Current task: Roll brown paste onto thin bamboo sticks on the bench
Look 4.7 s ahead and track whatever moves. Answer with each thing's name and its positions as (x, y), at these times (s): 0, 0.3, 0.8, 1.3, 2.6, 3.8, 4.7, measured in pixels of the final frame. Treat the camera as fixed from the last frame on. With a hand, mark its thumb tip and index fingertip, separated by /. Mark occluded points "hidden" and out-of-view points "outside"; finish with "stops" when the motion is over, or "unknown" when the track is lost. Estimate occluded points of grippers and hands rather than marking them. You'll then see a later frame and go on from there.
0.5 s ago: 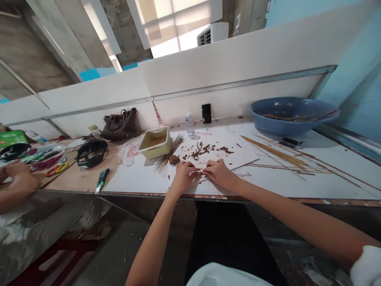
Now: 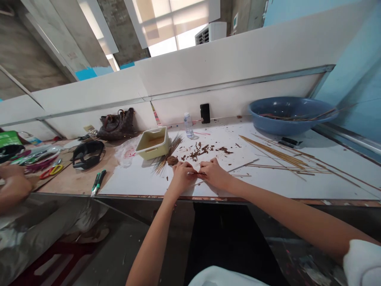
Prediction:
thin bamboo stick coated with brown paste: (214, 174) (214, 174) (215, 174) (216, 174) (216, 174) (225, 174) (257, 148)
left hand: (196, 174)/(198, 174) (196, 174)/(199, 175) (196, 174)/(199, 174) (197, 174)/(199, 176) (207, 175)/(208, 174) (186, 170)/(189, 164) (193, 182)/(186, 158)
right hand: (197, 174)/(200, 178) (198, 174)/(199, 179) (203, 175)/(203, 177) (199, 174)/(202, 177) (210, 174)/(210, 176) (229, 173)/(229, 175) (251, 150)/(257, 151)

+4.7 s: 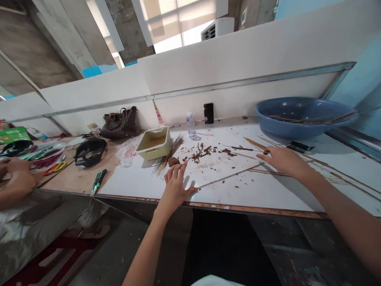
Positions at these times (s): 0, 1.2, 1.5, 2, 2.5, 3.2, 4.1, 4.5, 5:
thin bamboo stick coated with brown paste: (263, 152) (241, 165) (235, 166) (235, 166) (234, 166) stops
left hand: (193, 186)/(187, 161) (220, 163)/(220, 165) (219, 169)/(219, 171) (220, 169)/(220, 171) (221, 168)/(222, 168) (221, 167)/(223, 170) (219, 168)/(218, 171) stops
right hand: (257, 154)/(264, 155) (234, 165)/(234, 166) (228, 167)/(227, 168) (232, 165)/(230, 167) (230, 165)/(230, 169) (223, 167)/(223, 171) (223, 167)/(221, 168) (223, 168)/(219, 170) (225, 166)/(221, 164)

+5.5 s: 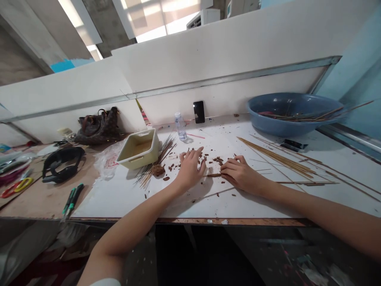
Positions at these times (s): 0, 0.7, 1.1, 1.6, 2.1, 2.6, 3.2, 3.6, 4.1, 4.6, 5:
thin bamboo stick coated with brown paste: (230, 175) (227, 180) (226, 177) (223, 175) (223, 173) (222, 174) (225, 182) (226, 182) (225, 180) (225, 181) (227, 184)
left hand: (204, 161)/(205, 149) (197, 194)/(202, 181) (205, 215)/(214, 207) (204, 218)/(213, 210) (201, 217)/(210, 212) (204, 218)/(213, 212) (215, 213)/(213, 189) (222, 202)/(218, 182) (221, 197)/(216, 179) (221, 202)/(214, 179) (223, 205)/(218, 184)
right hand: (222, 175)/(221, 177) (213, 199)/(209, 180) (211, 199)/(207, 173) (208, 195)/(207, 171) (209, 190)/(206, 169) (209, 193)/(206, 171) (217, 205)/(216, 179) (215, 206)/(213, 181) (212, 201)/(212, 176) (213, 204)/(213, 179) (216, 208)/(214, 184)

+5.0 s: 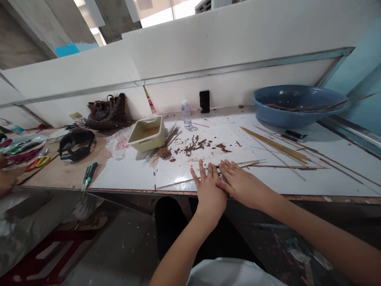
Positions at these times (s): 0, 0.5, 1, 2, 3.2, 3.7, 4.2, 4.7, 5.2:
left hand: (222, 182)/(219, 166) (212, 168)/(214, 166) (213, 166)/(215, 169) (211, 167)/(212, 170) (215, 167)/(218, 168) (211, 166)/(214, 172) (214, 167)/(216, 171) (211, 168)/(214, 166) (210, 167)/(214, 171)
right hand: (216, 184)/(215, 166) (219, 167)/(216, 167) (218, 168)/(218, 171) (222, 166)/(222, 170) (227, 165)/(224, 167) (223, 166)/(223, 170) (218, 166)/(220, 171) (223, 163)/(220, 163) (217, 167)/(217, 171)

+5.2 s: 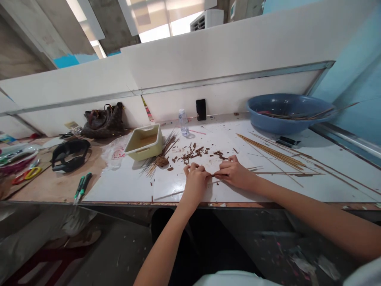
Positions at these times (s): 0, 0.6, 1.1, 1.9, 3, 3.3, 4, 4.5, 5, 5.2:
left hand: (209, 176)/(213, 180) (207, 176)/(211, 179) (207, 175)/(209, 173) (207, 179)/(209, 172) (218, 181)/(214, 166) (217, 179)/(213, 165) (219, 182)/(214, 167) (218, 178)/(212, 165) stops
right hand: (216, 175)/(216, 179) (212, 175)/(213, 180) (214, 177)/(212, 176) (215, 179)/(210, 172) (210, 183)/(211, 168) (211, 182)/(209, 166) (212, 185)/(213, 169) (212, 184)/(211, 168) stops

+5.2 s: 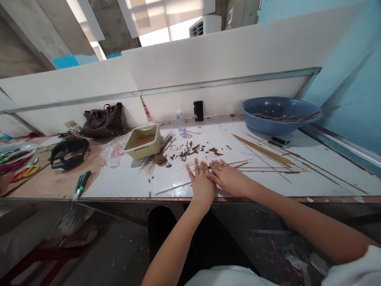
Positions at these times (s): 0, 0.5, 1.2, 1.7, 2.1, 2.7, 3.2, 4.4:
thin bamboo stick coated with brown paste: (218, 166) (221, 170) (221, 174) (221, 175) (221, 174) (224, 175) (232, 173) (233, 141)
left hand: (211, 175)/(208, 163) (211, 180)/(208, 166) (212, 185)/(210, 171) (209, 186)/(209, 172) (211, 176)/(213, 176) (207, 175)/(209, 177) (190, 172)/(193, 166) (195, 171)/(196, 160)
right hand: (208, 178)/(206, 166) (208, 184)/(209, 169) (210, 187)/(207, 172) (208, 192)/(208, 175) (214, 175)/(212, 176) (217, 174)/(215, 176) (230, 174)/(226, 171) (233, 141)/(233, 143)

